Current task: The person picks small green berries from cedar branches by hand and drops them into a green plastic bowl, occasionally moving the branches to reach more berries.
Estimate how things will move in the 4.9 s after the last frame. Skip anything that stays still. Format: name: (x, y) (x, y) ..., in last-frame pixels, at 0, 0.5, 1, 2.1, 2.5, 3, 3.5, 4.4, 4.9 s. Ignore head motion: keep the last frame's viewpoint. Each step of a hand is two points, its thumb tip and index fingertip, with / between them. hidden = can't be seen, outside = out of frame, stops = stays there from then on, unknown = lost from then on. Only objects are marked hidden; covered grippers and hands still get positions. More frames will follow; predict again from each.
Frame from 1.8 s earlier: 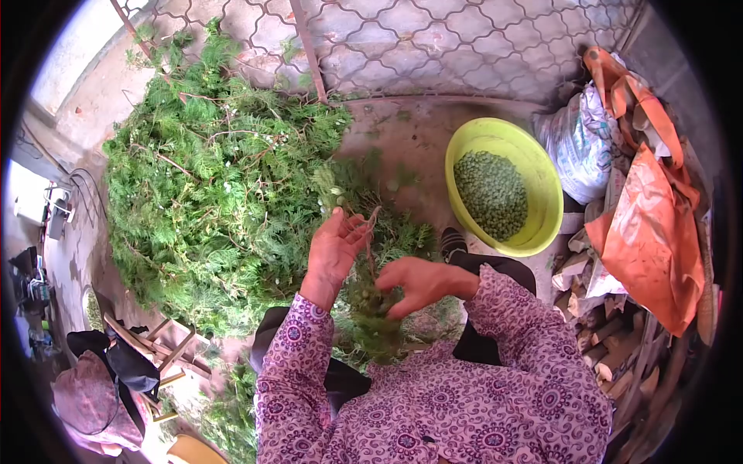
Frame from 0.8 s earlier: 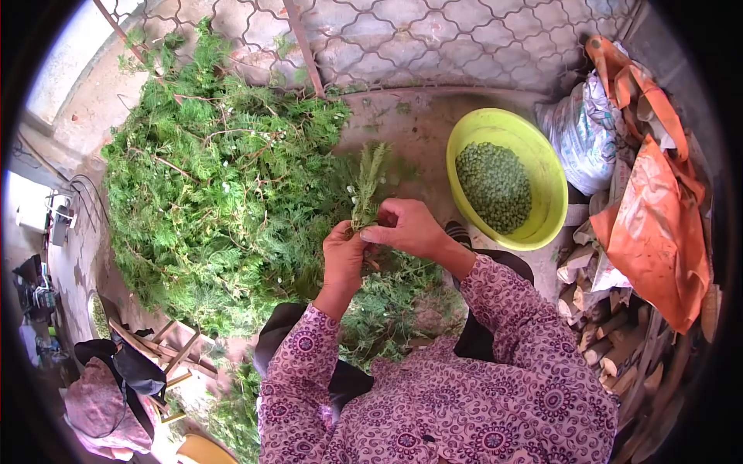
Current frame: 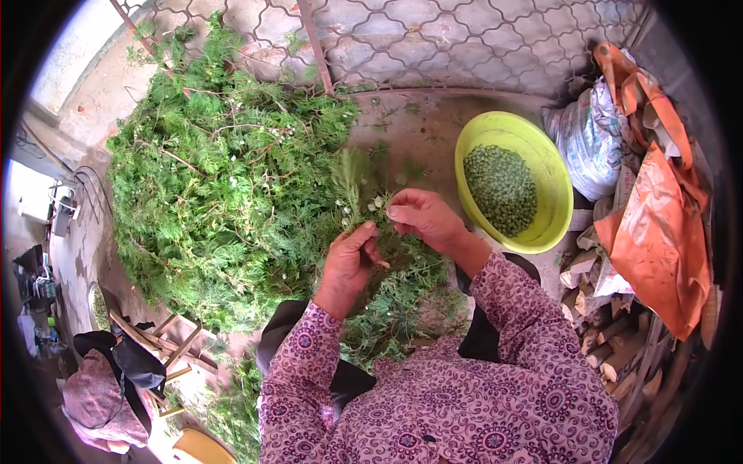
small cedar sprig with berries: (354, 201) (356, 207) (358, 205) (371, 201) (357, 198) (371, 200) (378, 196) (378, 207) (350, 203)
left hand: (369, 222)/(369, 230) (367, 222)/(368, 226) (365, 226)/(368, 228) (378, 241)/(383, 233) (366, 241)/(369, 232) (383, 236)/(384, 223) (386, 244)/(389, 226) (378, 230)/(381, 234) (353, 233)/(355, 236)
right hand: (392, 212)/(390, 213) (380, 236)/(383, 224) (396, 215)/(387, 213) (383, 233)/(384, 234) (425, 185)/(424, 192) (442, 173)/(439, 148) (391, 222)/(381, 212) (397, 231)/(399, 223) (470, 158)/(471, 153)

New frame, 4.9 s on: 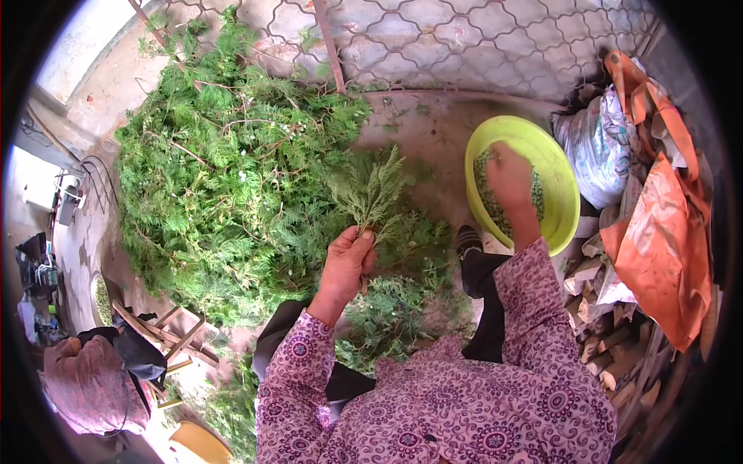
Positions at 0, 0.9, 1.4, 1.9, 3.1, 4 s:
small cedar sprig with berries: (368, 203) (371, 201) (350, 205) (348, 210) (352, 211) (369, 207)
left hand: (370, 234)/(372, 236) (370, 239)/(375, 233) (353, 228)/(353, 228) (349, 228)/(352, 234) (351, 235)/(353, 243) (369, 238)/(371, 242)
right hand: (486, 163)/(487, 158) (402, 217)/(404, 204) (400, 223)/(395, 217) (415, 202)/(406, 199) (418, 185)/(415, 187) (389, 212)/(389, 208)

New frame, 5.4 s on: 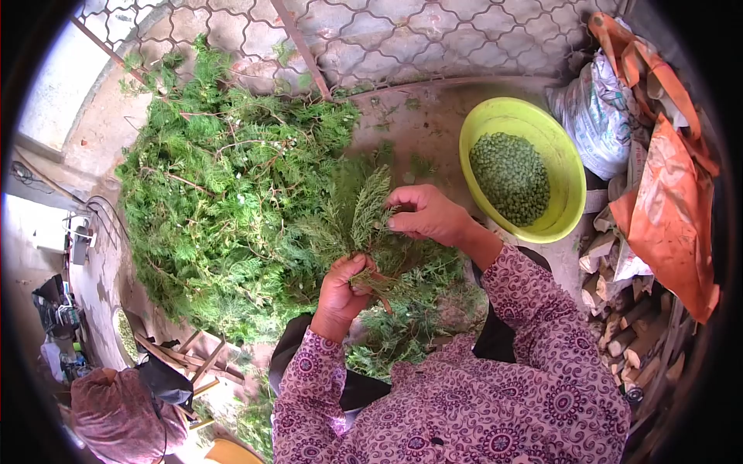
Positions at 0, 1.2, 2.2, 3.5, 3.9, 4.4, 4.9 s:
left hand: (358, 260)/(361, 263) (345, 253)/(356, 266) (338, 251)/(350, 262) (356, 247)/(361, 256) (354, 249)/(358, 259) (358, 246)/(364, 252) (361, 244)/(367, 250)
right hand: (392, 224)/(386, 214) (386, 236)/(388, 232) (383, 226)/(381, 224) (405, 194)/(404, 190) (385, 220)/(380, 211) (383, 218)/(387, 211) (392, 212)/(389, 214)

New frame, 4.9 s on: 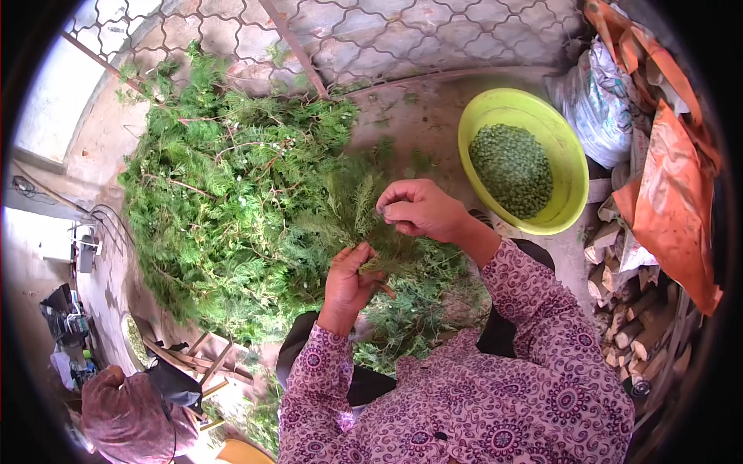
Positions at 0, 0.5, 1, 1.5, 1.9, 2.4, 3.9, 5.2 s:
small cedar sprig with berries: (355, 216) (371, 216) (363, 218) (405, 239) (405, 252) (413, 257) (385, 237) (372, 221)
left hand: (360, 243)/(366, 249) (377, 250)/(383, 255) (368, 250)/(373, 254) (388, 261)/(379, 268) (393, 265)/(382, 271) (388, 271)/(379, 278) (373, 259)/(368, 265) (361, 252)/(356, 259)
right hand: (389, 210)/(386, 212) (394, 228)/(395, 221) (441, 139)/(444, 134) (472, 138)/(473, 133) (396, 243)/(384, 229) (396, 213)/(391, 216) (387, 244)/(397, 245) (389, 228)/(397, 230)

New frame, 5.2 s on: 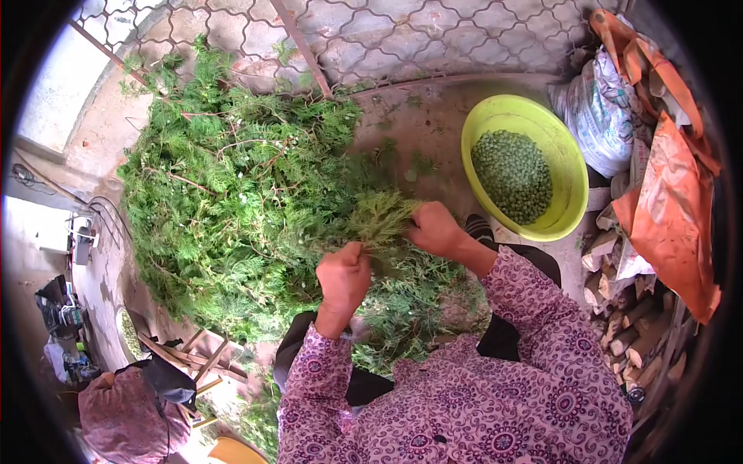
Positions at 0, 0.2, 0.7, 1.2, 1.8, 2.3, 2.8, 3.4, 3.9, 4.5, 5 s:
small cedar sprig with berries: (378, 223) (373, 221) (376, 222) (380, 224) (350, 223) (356, 211) (331, 208) (313, 207) (455, 282) (398, 328) hidden
left hand: (367, 253)/(361, 260) (355, 249)/(350, 259) (360, 249)/(356, 256) (364, 253)/(361, 258) (351, 253)/(356, 259) (354, 245)/(361, 262) (328, 233)/(338, 240) (334, 231)/(341, 240) (409, 293)/(414, 285) (393, 304)/(410, 277) (403, 369)/(434, 313)
right hand: (395, 230)/(402, 232) (399, 243)/(396, 248) (390, 247)/(389, 248) (399, 258)/(395, 256) (514, 128)/(515, 116) (417, 187)/(403, 183) (410, 232)/(399, 194) (376, 243)/(378, 257) (374, 248)/(367, 257) (379, 245)/(376, 240) (392, 241)/(387, 233)

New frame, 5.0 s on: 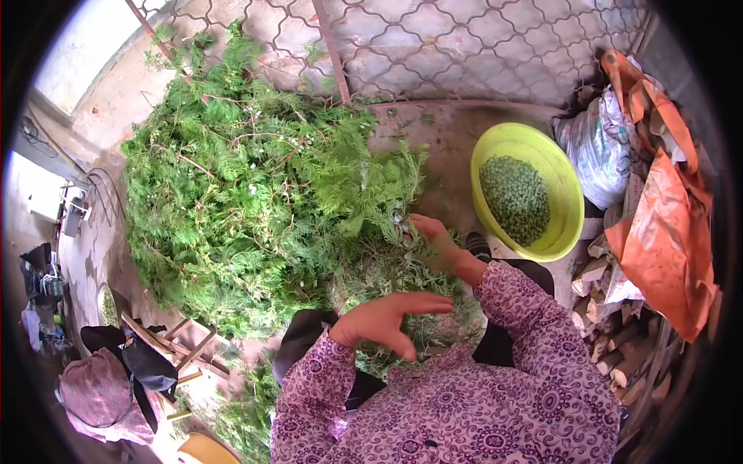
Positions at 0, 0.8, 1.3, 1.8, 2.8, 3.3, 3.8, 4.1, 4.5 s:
large forked cedar branch with berries: (374, 206) (373, 218) (356, 224) (367, 214) (361, 215) (354, 214) (349, 214) (372, 210) (372, 206)
left hand: (417, 364)/(449, 311) (394, 257)/(396, 248) (381, 244)/(389, 235) (361, 226)/(368, 220) (376, 237)/(378, 229) (383, 236)/(376, 224) (377, 233)/(370, 225) (399, 246)/(398, 237) (400, 243)/(397, 232)
right hand: (410, 243)/(407, 235) (394, 260)/(391, 250) (390, 259)/(385, 246) (403, 225)/(392, 227) (391, 239)/(389, 239) (381, 247)/(384, 246) (405, 218)/(406, 210) (405, 220)/(408, 208) (405, 226)/(406, 219)

